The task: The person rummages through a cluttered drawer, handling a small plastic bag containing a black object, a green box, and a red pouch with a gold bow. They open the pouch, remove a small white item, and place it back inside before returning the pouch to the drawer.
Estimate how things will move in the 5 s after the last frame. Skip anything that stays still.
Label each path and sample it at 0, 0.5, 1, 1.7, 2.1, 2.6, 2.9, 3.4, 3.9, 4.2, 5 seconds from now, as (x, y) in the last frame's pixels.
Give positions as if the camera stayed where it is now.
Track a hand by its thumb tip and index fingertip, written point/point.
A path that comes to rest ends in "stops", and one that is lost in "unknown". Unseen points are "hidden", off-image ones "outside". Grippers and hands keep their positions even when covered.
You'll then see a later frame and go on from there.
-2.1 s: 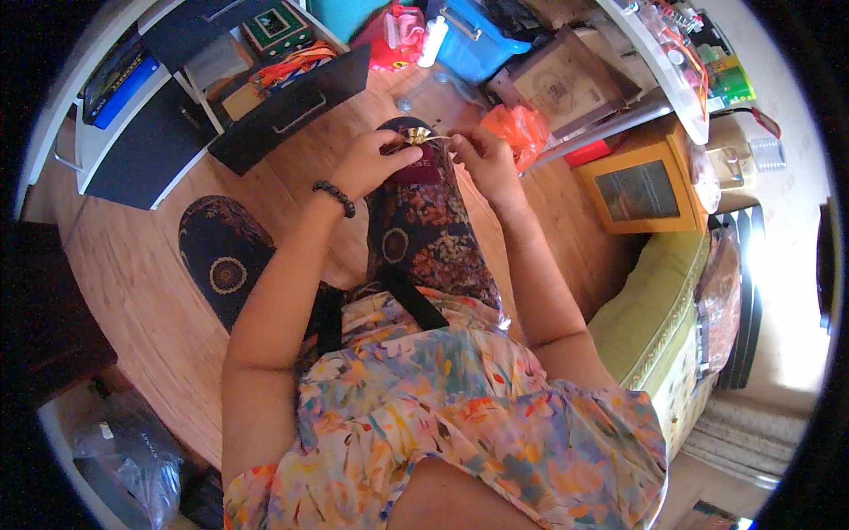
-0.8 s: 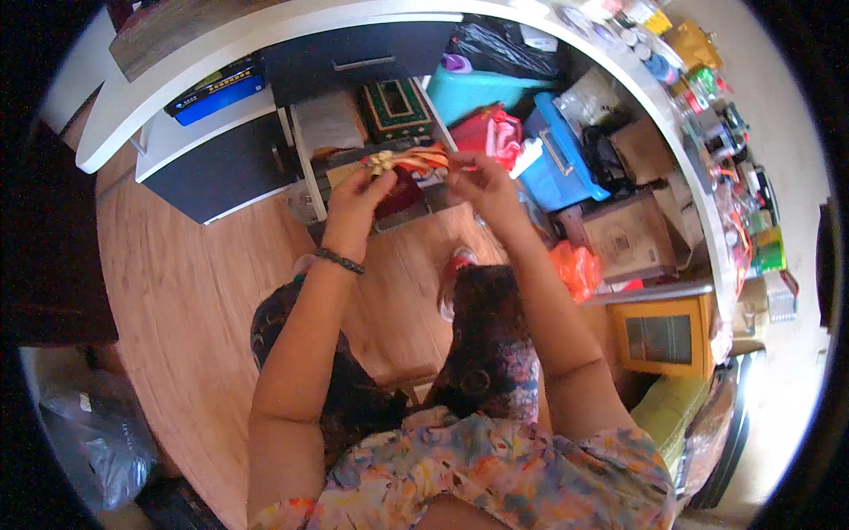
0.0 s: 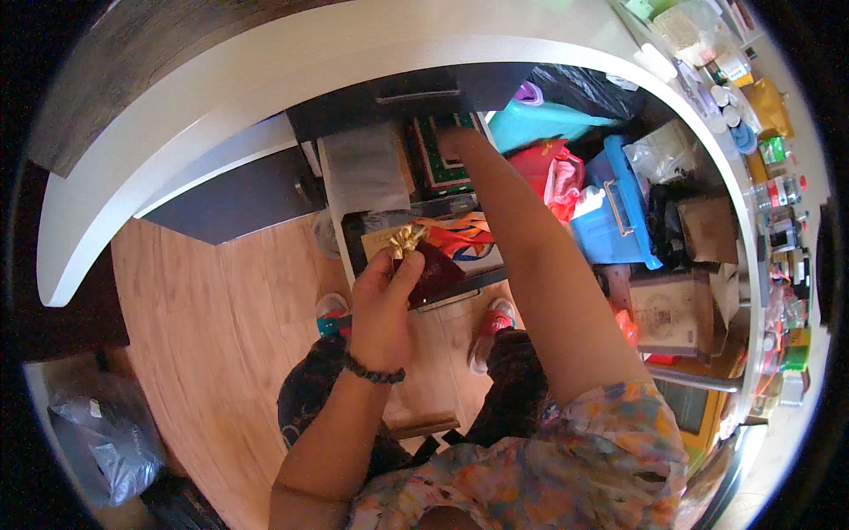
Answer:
dark red velvet pouch with gold bow: (432, 268) (431, 215) (429, 202) (420, 193) (412, 194) (413, 196) (410, 196) (412, 195) (404, 194) stops
tangle of red cord jewelry with beads: hidden hidden hidden hidden (463, 146) (471, 142) (471, 131) (463, 131) (475, 132) (462, 238) (450, 204)
left hand: (414, 255)/(418, 242) (412, 202)/(415, 194) (408, 187)/(411, 178) (399, 179)/(404, 171) (391, 181)/(399, 173) (388, 182)/(393, 174) (388, 182)/(394, 175) (386, 180)/(393, 173) (379, 180)/(388, 172) (373, 178)/(380, 172) (375, 175)/(380, 169)
right hand: (444, 149)/(443, 145) (448, 151)/(450, 149) (445, 142)/(446, 137) (443, 148)/(437, 132) (472, 135)/(473, 119) (477, 131)/(478, 116) (486, 117)/(488, 102) (503, 94)/(505, 81) (538, 105)/(536, 89) (499, 248)/(493, 233) (455, 205)/(466, 190)

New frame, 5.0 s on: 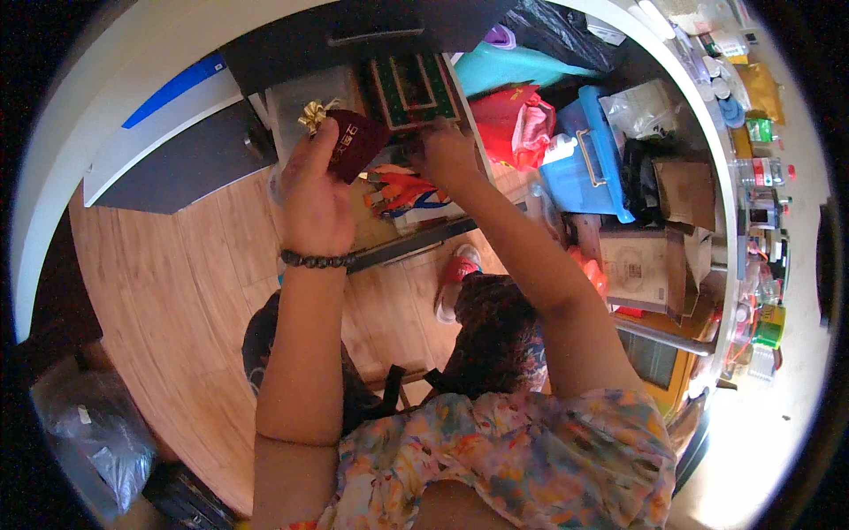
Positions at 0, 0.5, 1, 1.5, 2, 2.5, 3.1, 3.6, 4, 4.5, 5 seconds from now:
dark red velvet pouch with gold bow: (353, 142) (358, 137) (360, 141) (359, 139) (358, 141) (353, 140) (362, 138) (366, 140) (365, 139) (380, 110) (438, 197)
tangle of red cord jewelry with beads: (413, 150) (469, 107) (459, 84) (452, 100) (415, 89) (408, 78) (451, 95) (471, 88) (464, 77) (465, 82) (462, 98)
left hand: (326, 124)/(333, 117) (327, 123)/(336, 116) (329, 124)/(337, 117) (328, 123)/(336, 117) (330, 124)/(337, 118) (329, 127)/(331, 118) (334, 121)/(341, 114) (338, 124)/(344, 117) (336, 124)/(344, 116) (388, 92)/(392, 94) (436, 208)/(430, 179)
right hand: (418, 152)/(431, 135) (478, 102)/(471, 94) (470, 66)/(466, 65) (461, 100)/(462, 97) (418, 90)/(421, 76) (405, 82)/(408, 77) (463, 84)/(453, 78) (479, 84)/(472, 71) (478, 84)/(471, 64) (469, 92)/(465, 69) (480, 110)/(474, 80)

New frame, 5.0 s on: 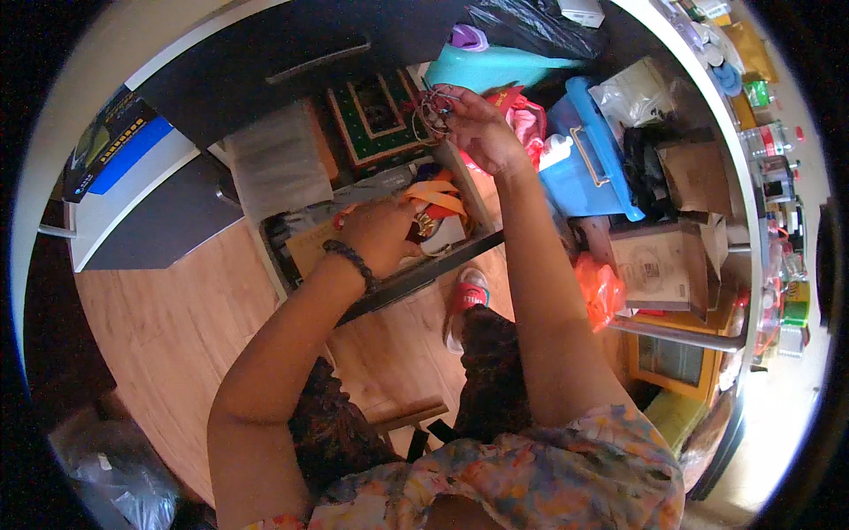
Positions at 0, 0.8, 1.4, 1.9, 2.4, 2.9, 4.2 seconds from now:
left hand: (420, 242)/(409, 209) (373, 90)/(384, 95) (346, 86)/(357, 84) (389, 89)/(392, 91) (365, 81)/(376, 79) (407, 103)/(390, 68) (398, 96)/(402, 91)
right hand: (453, 122)/(441, 90) (439, 119)/(429, 103) (455, 105)/(438, 89) (442, 105)/(434, 85) (448, 98)/(437, 88) (455, 87)/(439, 85) (468, 81)/(461, 58)

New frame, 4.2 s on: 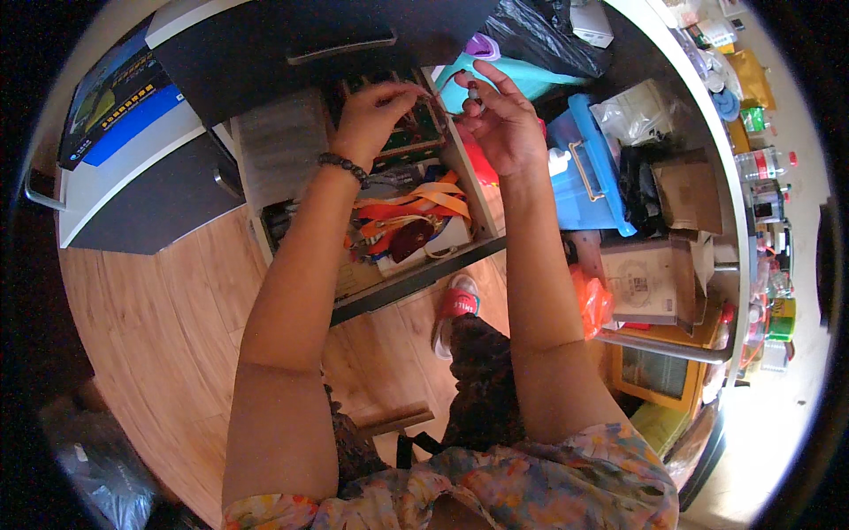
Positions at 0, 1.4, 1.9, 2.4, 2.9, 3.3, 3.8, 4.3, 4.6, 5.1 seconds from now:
tangle of red cord jewelry with beads: (451, 103) (431, 113) (421, 109) (419, 116) (411, 117) (423, 110) (425, 131) (425, 104) (413, 97) (541, 224)
left hand: (414, 96)/(417, 91) (425, 91)/(428, 100) (408, 73)/(419, 99) (398, 66)/(408, 93) (372, 64)/(391, 89) (413, 75)/(431, 91) (438, 102)/(443, 108) (404, 72)/(430, 84) (381, 55)/(418, 67) (552, 163)/(585, 195)
right hand: (486, 87)/(480, 64) (441, 97)/(432, 91) (448, 108)/(438, 103) (473, 104)/(460, 105) (502, 95)/(487, 93) (454, 100)/(441, 95) (429, 119)/(426, 107) (451, 100)/(435, 103) (446, 119)/(443, 116) (544, 241)/(518, 228)

